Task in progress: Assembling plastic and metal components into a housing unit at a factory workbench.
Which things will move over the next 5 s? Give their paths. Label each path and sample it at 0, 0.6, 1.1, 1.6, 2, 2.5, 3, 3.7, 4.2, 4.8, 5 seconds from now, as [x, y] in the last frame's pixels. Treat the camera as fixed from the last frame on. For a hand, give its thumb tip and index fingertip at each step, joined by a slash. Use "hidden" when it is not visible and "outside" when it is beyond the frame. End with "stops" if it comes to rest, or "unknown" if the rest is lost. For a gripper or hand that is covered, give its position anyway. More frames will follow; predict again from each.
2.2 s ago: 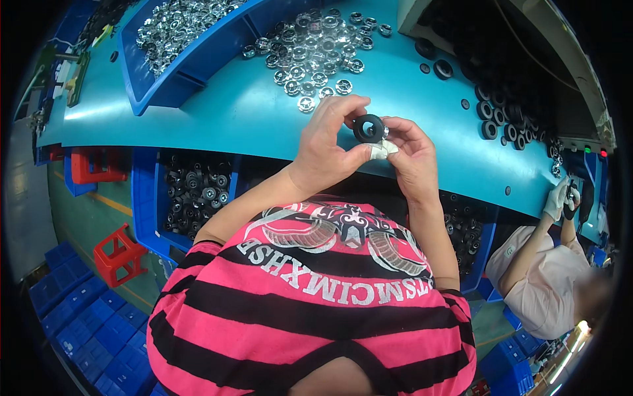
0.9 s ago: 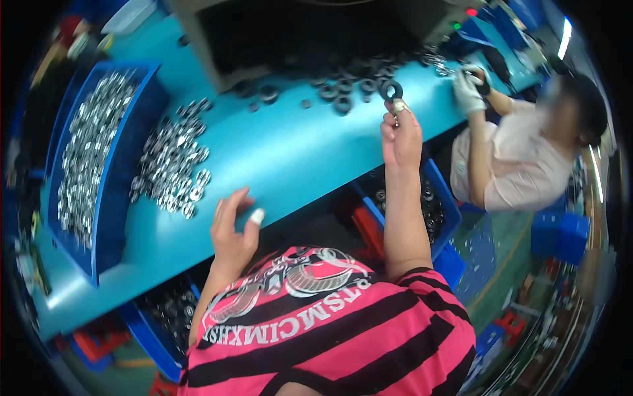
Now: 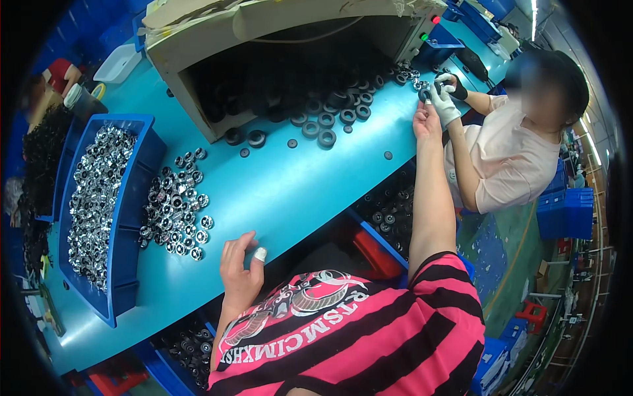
black rubber tire: [425, 94] [419, 91] [423, 42] outside outside outside outside outside hidden hidden hidden
chrome wheel hub: hidden hidden hidden hidden hidden hidden hidden hidden hidden [287, 197] [252, 240]
black rubber tire: [256, 139] [256, 139] [256, 139] [256, 139] [256, 139] [256, 139] [296, 76] [282, 146] [282, 146] [254, 214] [220, 268]
left hand: [258, 252]/[252, 235] [257, 250]/[256, 238] [257, 252]/[256, 240] [261, 250]/[260, 238] [262, 251]/[260, 239] [263, 249]/[262, 238] [261, 251]/[259, 240] [260, 251]/[260, 243] [263, 251]/[263, 244] [251, 251]/[252, 233] [219, 252]/[240, 229]
right hand: [427, 100]/[424, 98] [420, 99]/[418, 98] [428, 56]/[424, 47] outside outside [270, 149]/[267, 128] [294, 96]/[302, 74] [282, 29]/[283, 21] [300, 62]/[294, 53] [269, 217]/[258, 183] [248, 257]/[220, 227]

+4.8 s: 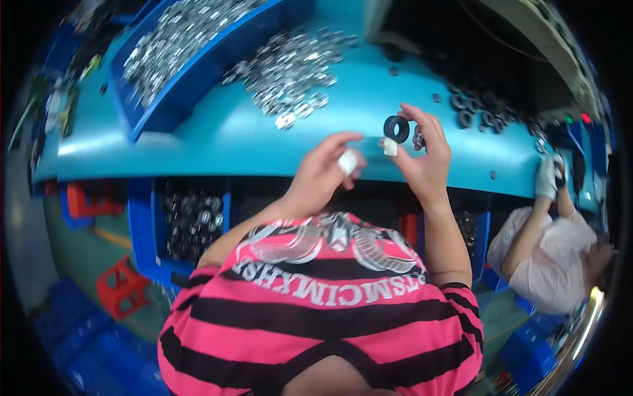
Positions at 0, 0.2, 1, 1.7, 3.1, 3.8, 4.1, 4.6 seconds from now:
chrome wheel hub: [419, 140] [364, 149] [369, 141] [359, 150] [363, 150] [357, 152] [354, 156] [353, 156]
black rubber tire: [397, 129] [329, 151] [318, 145] [329, 151] [331, 153] [339, 153] stops
left hand: [350, 159]/[359, 143] [317, 135]/[351, 131] [302, 129]/[339, 131] [344, 168]/[338, 136] [341, 170]/[340, 138] [349, 170]/[350, 136] stops
right hand: [388, 142]/[405, 106] [342, 162]/[344, 114] [373, 149]/[362, 121] [358, 163]/[356, 138] [363, 164]/[363, 141] [353, 165]/[359, 141] [353, 167]/[354, 146] [361, 166]/[357, 145]

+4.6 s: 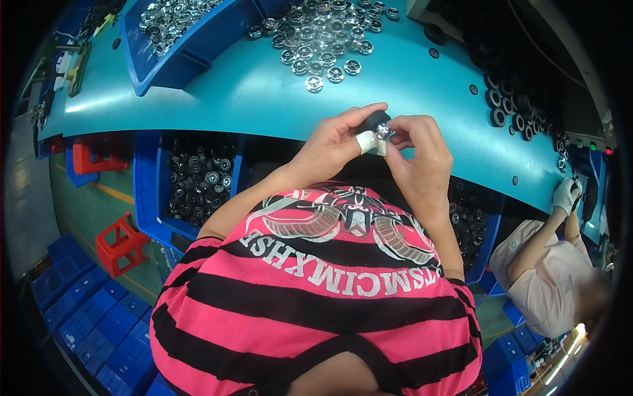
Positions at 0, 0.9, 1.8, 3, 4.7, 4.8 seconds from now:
chrome wheel hub: [383, 131] [370, 118] [371, 113] [378, 103] hidden hidden
black rubber tire: [376, 124] [369, 113] [369, 110] [375, 100] [374, 111] [372, 109]
left hand: [376, 140]/[384, 108] [370, 124]/[378, 100] [371, 111]/[378, 98] [377, 103]/[387, 90] [374, 115]/[379, 98] [374, 114]/[379, 97]
right hand: [389, 143]/[390, 120] [377, 128]/[376, 106] [374, 128]/[375, 102] [388, 116]/[382, 96] stops

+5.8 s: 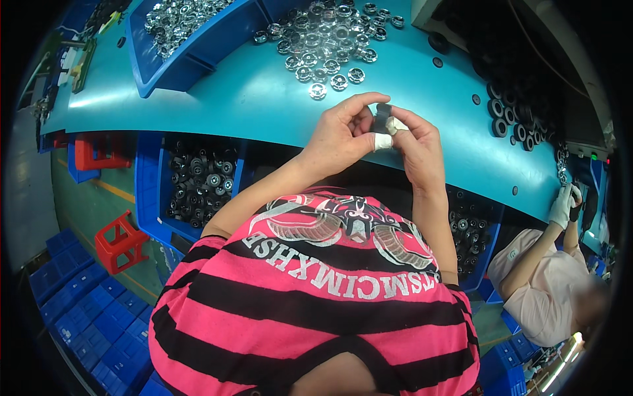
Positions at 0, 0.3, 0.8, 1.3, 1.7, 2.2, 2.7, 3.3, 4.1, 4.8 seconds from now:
chrome wheel hub: hidden [370, 114] [380, 117] [383, 118] [378, 117] [369, 121] [223, 151] hidden hidden hidden
black rubber tire: [382, 119] [372, 115] [377, 117] [380, 118] [377, 117] [366, 121] [222, 151] hidden hidden hidden
black rubber tire: [438, 43] [438, 43] [438, 43] [438, 43] [438, 43] [438, 43] [438, 43] [426, 49] [360, 118] [359, 119]
chrome wheel hub: hidden hidden hidden hidden hidden hidden hidden hidden [400, 28] [416, 104]
left hand: [385, 143]/[385, 106] [372, 131]/[371, 103] [368, 127]/[379, 102] [371, 129]/[380, 103] [378, 134]/[376, 106] [365, 138]/[367, 109] [224, 168]/[216, 144] [354, 132]/[359, 107] [337, 98]/[370, 95] [370, 139]/[363, 90]
right hand: [388, 126]/[381, 110] [392, 127]/[383, 108] [386, 129]/[378, 111] [392, 128]/[381, 112] [398, 122]/[384, 108] [376, 128]/[372, 110] [423, 107]/[423, 94] [420, 63]/[433, 37] [402, 33]/[398, 16] [411, 118]/[410, 94]

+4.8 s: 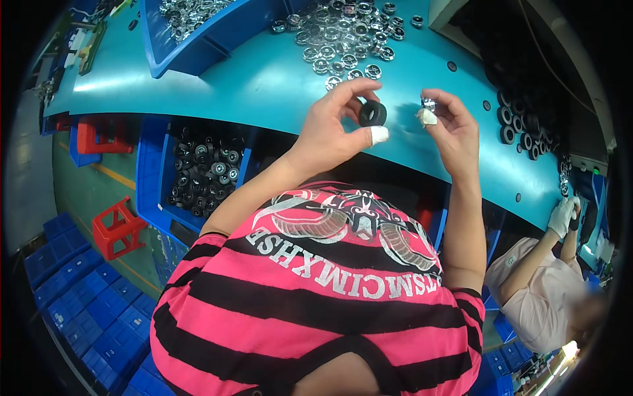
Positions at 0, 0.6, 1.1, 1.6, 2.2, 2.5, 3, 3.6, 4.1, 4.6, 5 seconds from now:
black rubber tire: [372, 115] [372, 113] [375, 116] [382, 129] [389, 131] [397, 126] [385, 125] [391, 126] [390, 117] stops
chrome wheel hub: [428, 105] [409, 126] [404, 126] [401, 133] [399, 135] [397, 131] [385, 128] [389, 129] [390, 119] stops
left hand: [382, 135]/[378, 86] [375, 134]/[376, 84] [368, 136]/[377, 92] [382, 150]/[387, 103] [391, 140]/[398, 109] [401, 141]/[410, 113] [391, 135]/[399, 113] [395, 135]/[404, 113] [392, 121]/[402, 105] [394, 121]/[400, 107] [397, 120]/[406, 103]
right hand: [422, 118]/[423, 95] [404, 141]/[404, 115] [398, 142]/[399, 118] [395, 150]/[400, 120] [396, 146]/[405, 127] [401, 146]/[409, 126] [392, 144]/[392, 120] [393, 140]/[397, 117] [394, 131]/[399, 108] [394, 134]/[401, 108] [396, 131]/[405, 104]

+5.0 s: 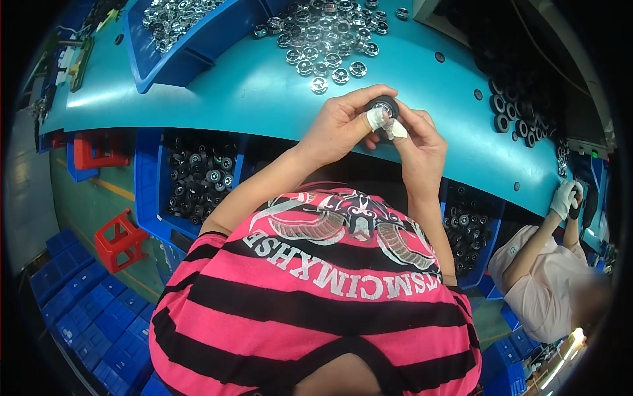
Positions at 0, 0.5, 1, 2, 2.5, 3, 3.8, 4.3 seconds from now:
black rubber tire: [383, 110] [383, 114] [387, 109] [387, 111] [394, 110] [377, 107] [374, 113] [368, 112]
chrome wheel hub: [383, 113] [384, 115] [389, 111] [390, 113] [397, 112] hidden hidden hidden
left hand: [387, 116]/[396, 98] [389, 111]/[398, 103] [391, 114]/[399, 97] [395, 114]/[401, 96] [392, 127]/[401, 90] [367, 107]/[369, 95] [364, 113]/[366, 100] [358, 112]/[362, 98]
right hand: [387, 127]/[395, 98] [385, 133]/[395, 106] [395, 128]/[398, 102] [397, 128]/[402, 103] [399, 121]/[399, 102] [381, 117]/[386, 106] [370, 122]/[374, 108] [368, 120]/[367, 111]

